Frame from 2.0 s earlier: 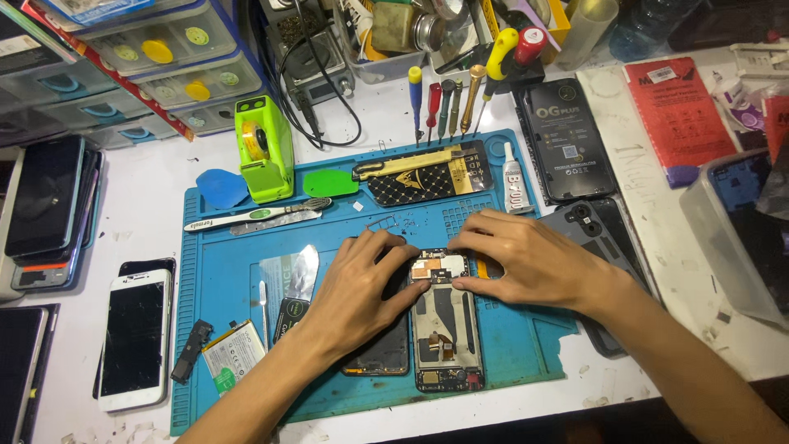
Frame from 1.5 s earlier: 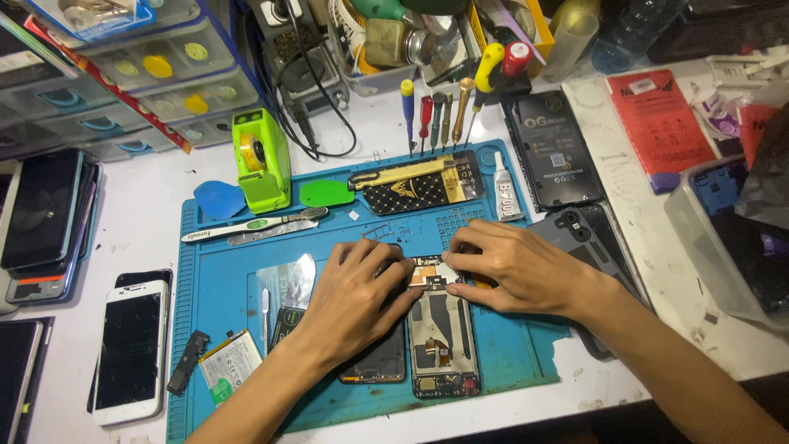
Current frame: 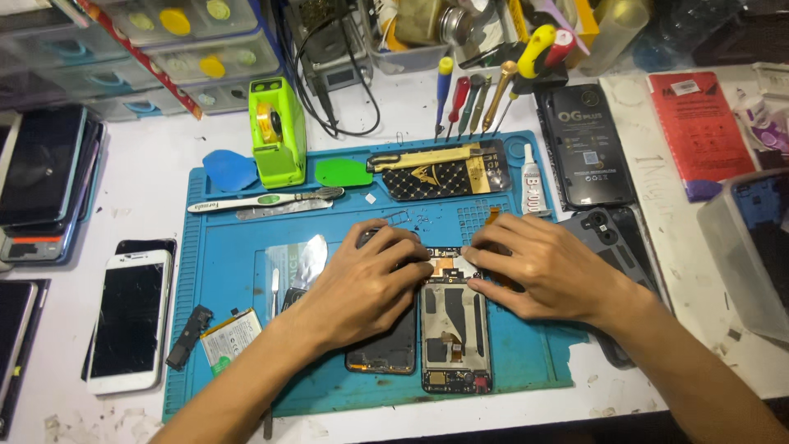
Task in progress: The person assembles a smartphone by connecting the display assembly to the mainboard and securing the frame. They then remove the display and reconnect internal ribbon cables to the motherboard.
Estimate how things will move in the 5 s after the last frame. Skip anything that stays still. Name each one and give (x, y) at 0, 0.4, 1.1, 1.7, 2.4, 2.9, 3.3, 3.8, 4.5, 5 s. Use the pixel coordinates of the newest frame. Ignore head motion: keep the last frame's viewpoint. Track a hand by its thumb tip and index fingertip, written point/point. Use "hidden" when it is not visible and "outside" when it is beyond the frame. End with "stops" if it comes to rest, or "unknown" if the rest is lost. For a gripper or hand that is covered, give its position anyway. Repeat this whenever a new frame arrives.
short orange display ribbon cable: (451, 343) (454, 336) (450, 325) (450, 327) (451, 331) (451, 325) stops
left hand: (416, 285)/(424, 283) (456, 321)/(442, 316) (449, 291)/(439, 286) (445, 291)/(436, 288) (449, 311)/(436, 308) (440, 308)/(433, 302) (438, 310)/(437, 296) (449, 301)/(436, 296) (445, 292)/(443, 284) (445, 291)/(441, 289)
right hand: (470, 289)/(473, 273) (474, 291)/(471, 264) (475, 290)/(474, 263) (474, 293)/(470, 264) (475, 291)/(474, 267) (494, 296)/(484, 234) (489, 299)/(480, 241) (472, 322)/(458, 293) (470, 339)/(457, 314) (471, 339)/(455, 311)

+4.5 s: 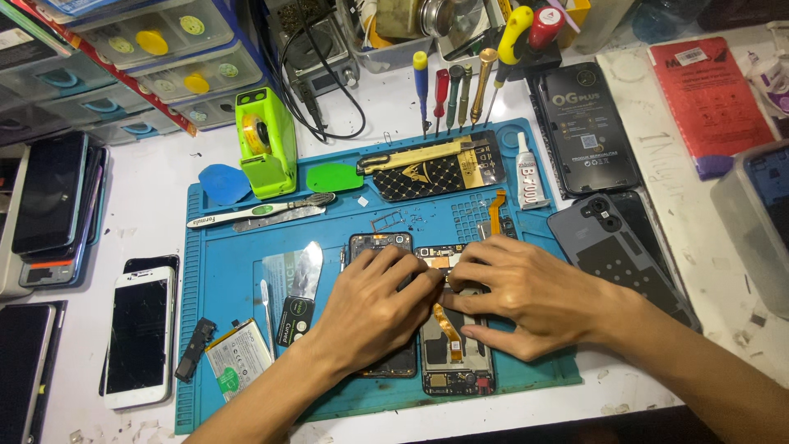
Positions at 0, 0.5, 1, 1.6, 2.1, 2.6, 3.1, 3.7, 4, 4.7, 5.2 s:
long orange ribbon cable: (496, 223) (496, 223) (496, 223) (496, 223) (496, 223) (496, 223) (496, 223) (496, 223) (492, 232) (471, 273) (452, 337)
short orange display ribbon cable: (445, 323) (453, 321) (453, 322) (456, 324) (462, 324) (460, 323) (454, 322) (445, 322) (449, 320) (443, 329) (422, 316)
left hand: (434, 292)/(431, 283) (434, 290)/(430, 288) (436, 285)/(425, 286) (432, 300)/(431, 292) (432, 297)/(427, 293) (436, 300)/(432, 293) (433, 299)/(431, 293) (433, 309)/(439, 288) (437, 312)/(436, 291) (432, 312)/(436, 288) (423, 285)/(418, 277)
right hand: (461, 339)/(447, 314) (462, 339)/(446, 310) (463, 340)/(445, 309) (462, 340)/(455, 314) (462, 340)/(447, 310) (462, 340)/(446, 310) (462, 341)/(446, 311) (514, 210)/(509, 177) (501, 216)/(496, 197) (505, 266)/(500, 262) (465, 300)/(456, 310)

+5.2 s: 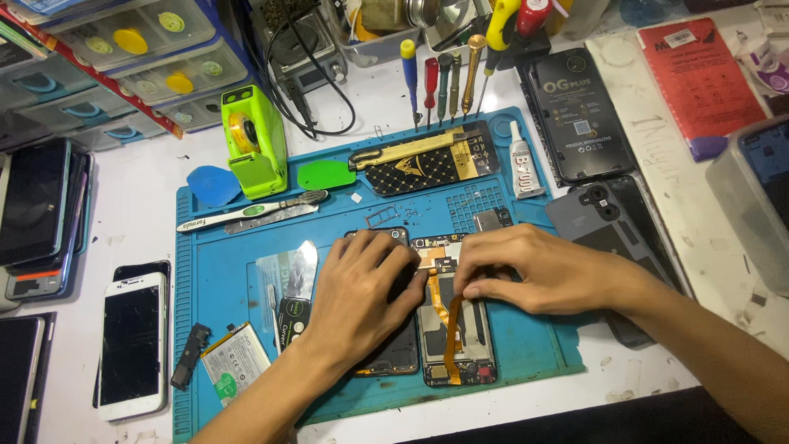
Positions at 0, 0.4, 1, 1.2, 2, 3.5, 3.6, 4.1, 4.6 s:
opened phone chassis with mainboard: (452, 311) (428, 307) stops
long orange ribbon cable: (452, 331) (437, 331) (416, 317) (417, 322) (425, 320) (437, 322) (438, 321) (447, 319) (446, 319)
left hand: (421, 279)/(416, 271) (401, 272)/(397, 269) (396, 281)/(402, 277) (422, 298)/(421, 292) (440, 286)/(435, 275) (443, 289)/(438, 279) (439, 289)/(437, 279) (442, 293)/(432, 296) (446, 294)/(436, 285)
right hand: (465, 293)/(456, 303) (449, 289)/(439, 292) (449, 286)/(442, 282) (449, 289)/(442, 279) (454, 281)/(450, 266) (459, 285)/(453, 278) stops

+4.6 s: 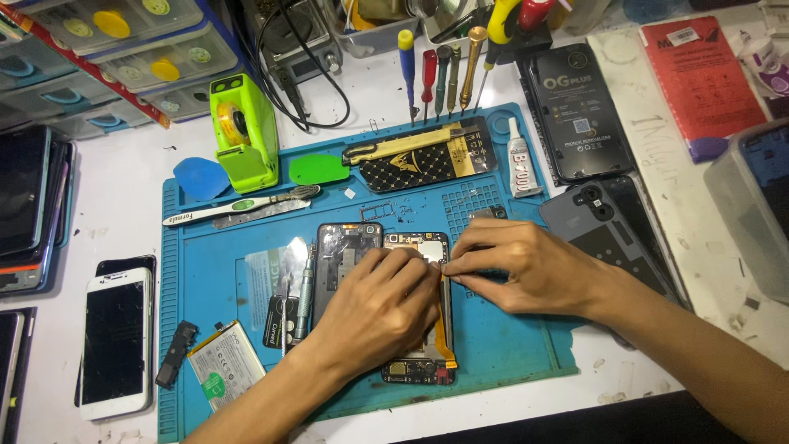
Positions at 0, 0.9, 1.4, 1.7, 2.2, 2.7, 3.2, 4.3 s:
right hand: (454, 287)/(443, 278) (457, 268)/(449, 262) (455, 270)/(450, 263) (456, 278)/(452, 269) (462, 296)/(448, 292) (462, 296)/(445, 288) (462, 295)/(458, 295) (473, 298)/(458, 296)

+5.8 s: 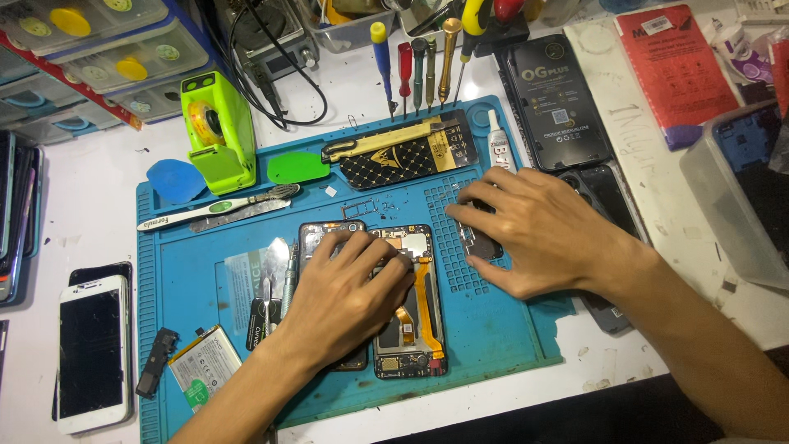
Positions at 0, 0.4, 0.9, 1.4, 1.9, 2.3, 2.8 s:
left hand: (408, 279)/(401, 269) (413, 266)/(400, 265) (369, 244)/(370, 246) (302, 211)/(316, 201) (251, 257)/(239, 265) (217, 273)/(228, 266) (253, 362)/(203, 323)
right hand: (468, 266)/(449, 213) (446, 303)/(427, 262) (469, 268)/(453, 218) (473, 268)/(449, 213) (468, 270)/(447, 219) (467, 268)/(440, 217) (504, 259)/(474, 205)

